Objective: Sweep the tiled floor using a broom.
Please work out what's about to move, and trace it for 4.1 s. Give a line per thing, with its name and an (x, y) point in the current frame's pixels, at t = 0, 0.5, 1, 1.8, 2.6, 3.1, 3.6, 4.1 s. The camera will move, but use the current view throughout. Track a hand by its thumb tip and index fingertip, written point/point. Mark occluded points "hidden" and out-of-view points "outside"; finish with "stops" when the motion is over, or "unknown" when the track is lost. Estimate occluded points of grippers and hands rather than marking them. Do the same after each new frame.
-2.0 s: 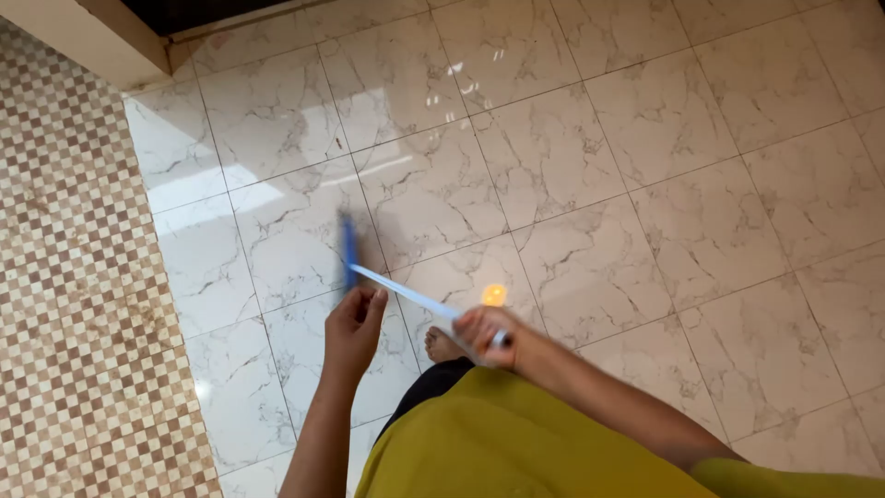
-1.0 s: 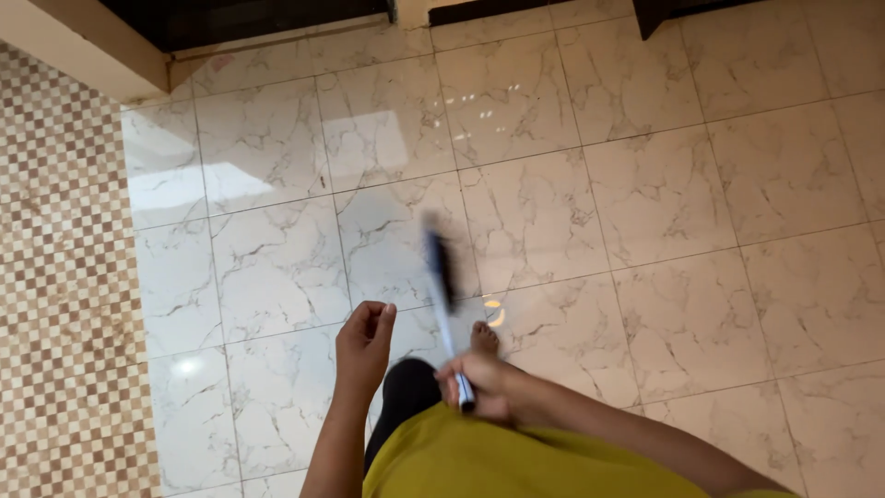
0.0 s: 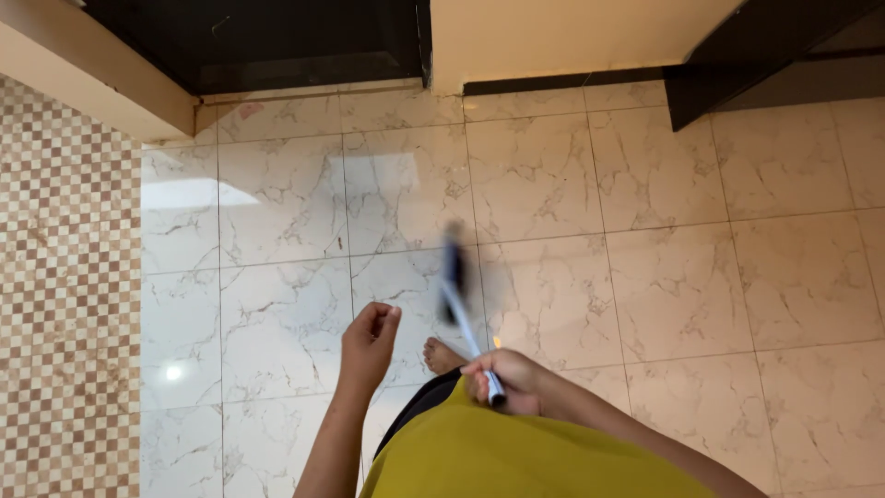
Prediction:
blue broom with a silver handle: (460, 315) (620, 171) (474, 164) (319, 74) (142, 62) (79, 46) outside (341, 145)
left hand: (396, 310)/(396, 319) (401, 236)/(401, 247) (445, 147)/(447, 159) (286, 127)/(294, 137) (167, 183)/(180, 189) (122, 121)/(138, 126) (153, 128)/(168, 129) (212, 137)/(226, 137)
right hand: (476, 366)/(483, 367) (686, 206)/(689, 208) (508, 210)/(513, 207) (377, 58)/(382, 51) (199, 29)/(199, 24) (92, 20)/(92, 19) (85, 46)/(99, 24) (280, 91)/(288, 90)

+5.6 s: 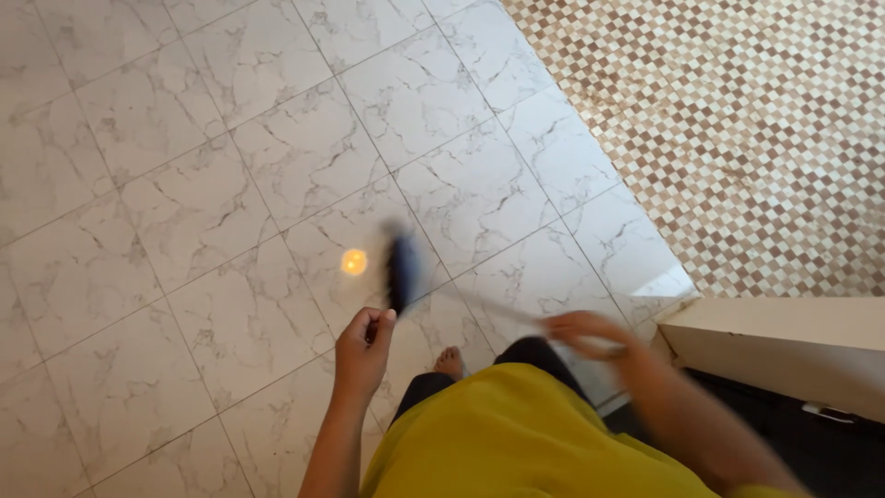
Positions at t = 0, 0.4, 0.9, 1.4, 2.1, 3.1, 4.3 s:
blue broom with a silver handle: (463, 295) (683, 209) (460, 201) (616, 156) (538, 85) outside outside
left hand: (392, 313)/(389, 328) (385, 251)/(382, 264) (428, 118)/(425, 137) (428, 111)/(425, 130) outside outside outside
right hand: (554, 330)/(545, 327) (633, 269)/(624, 261) (541, 226)/(527, 242) (721, 185)/(704, 196) (606, 160)/(608, 168) (597, 25)/(574, 35) outside

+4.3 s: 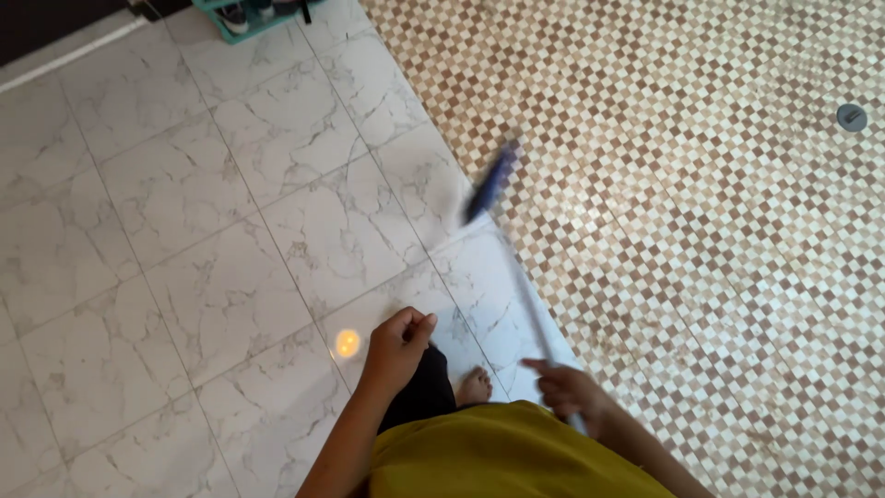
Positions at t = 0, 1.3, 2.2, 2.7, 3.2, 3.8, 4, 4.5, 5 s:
blue broom with a silver handle: (519, 277) outside outside (471, 92) outside outside outside outside outside
left hand: (433, 319)/(426, 333) outside outside outside outside outside outside outside outside
right hand: (543, 367)/(524, 364) outside (446, 15)/(449, 29) (440, 98)/(445, 119) outside outside outside outside outside

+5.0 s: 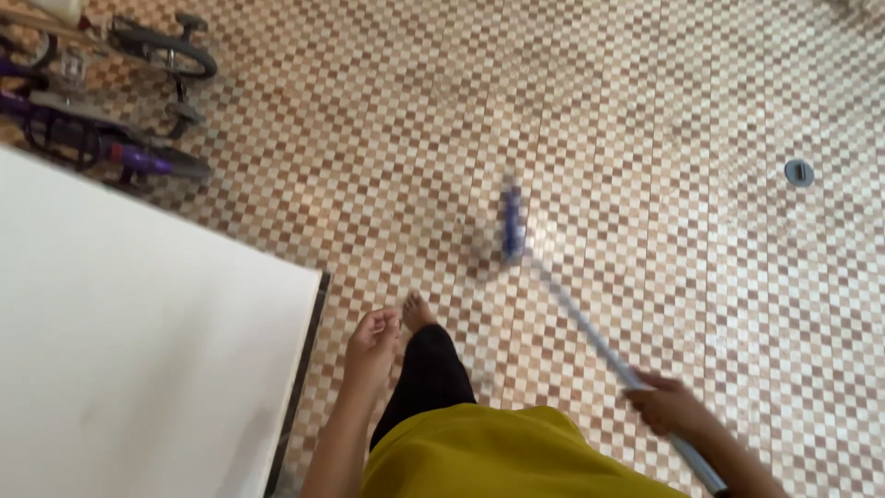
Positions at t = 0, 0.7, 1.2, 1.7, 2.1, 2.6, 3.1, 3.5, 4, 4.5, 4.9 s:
blue broom with a silver handle: (567, 304) (522, 165) (322, 164) (497, 69) (500, 15) outside outside outside outside outside outside
left hand: (395, 321)/(396, 313) (301, 215)/(303, 218) (284, 112)/(285, 119) (288, 69)/(291, 80) outside outside outside outside outside outside outside
right hand: (626, 394)/(620, 377) (553, 209)/(558, 208) (376, 166)/(374, 170) (566, 75)/(560, 87) (516, 54)/(511, 64) outside/(291, 8) outside outside outside outside outside

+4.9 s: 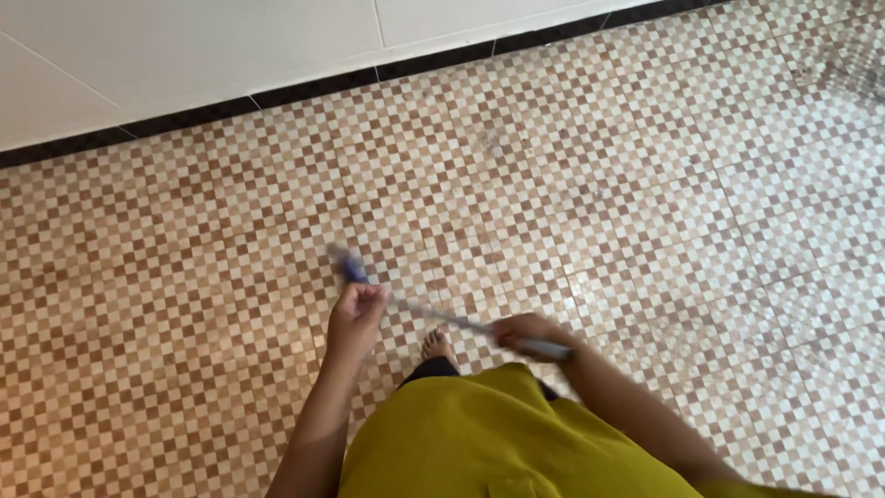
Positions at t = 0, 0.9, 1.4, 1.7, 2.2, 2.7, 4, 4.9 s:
blue broom with a silver handle: (422, 310) (408, 175) (658, 103) (581, 54) (409, 36) (605, 20) outside outside
left hand: (385, 293)/(381, 296) (385, 97)/(382, 105) (426, 37)/(424, 51) outside outside outside outside outside
right hand: (502, 330)/(499, 337) (473, 189)/(466, 189) (692, 142)/(684, 145) (618, 103)/(609, 114) (465, 59)/(458, 62) (608, 60)/(606, 66) outside (660, 2)/(657, 2)

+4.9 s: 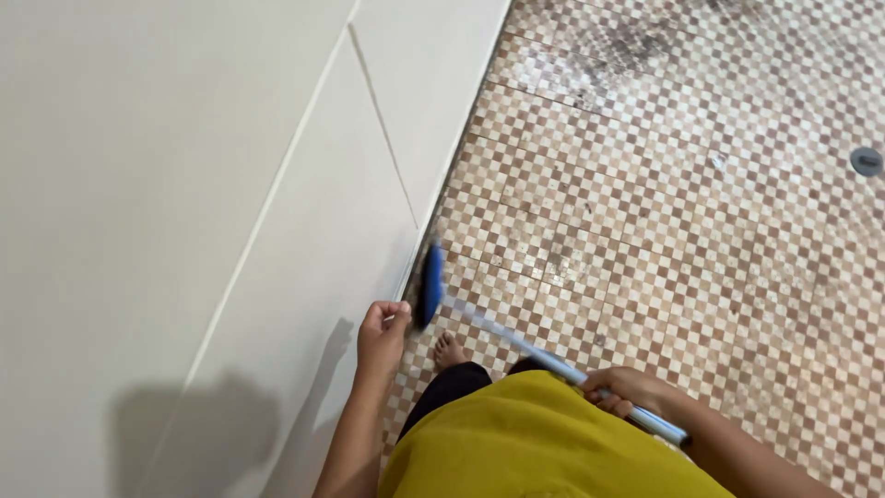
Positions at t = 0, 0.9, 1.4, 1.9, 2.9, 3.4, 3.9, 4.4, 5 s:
blue broom with a silver handle: (498, 331) (520, 245) (553, 275) (535, 238) (658, 256) (632, 371) (674, 234) (609, 422) (753, 349)
left hand: (406, 307)/(403, 313) (418, 273)/(414, 278) (452, 246)/(447, 251) (462, 228)/(458, 235) (709, 172)/(700, 169) (704, 174)/(700, 173) (692, 198)/(685, 195) (705, 272)/(697, 268) (751, 328)/(743, 322)
right hand: (582, 382)/(584, 391) (550, 298)/(546, 298) (584, 305)/(582, 298) (559, 281)/(558, 272) (627, 308)/(639, 305) (560, 370)/(552, 365) (630, 234)/(625, 225) (549, 398)/(546, 391) (669, 369)/(668, 366)

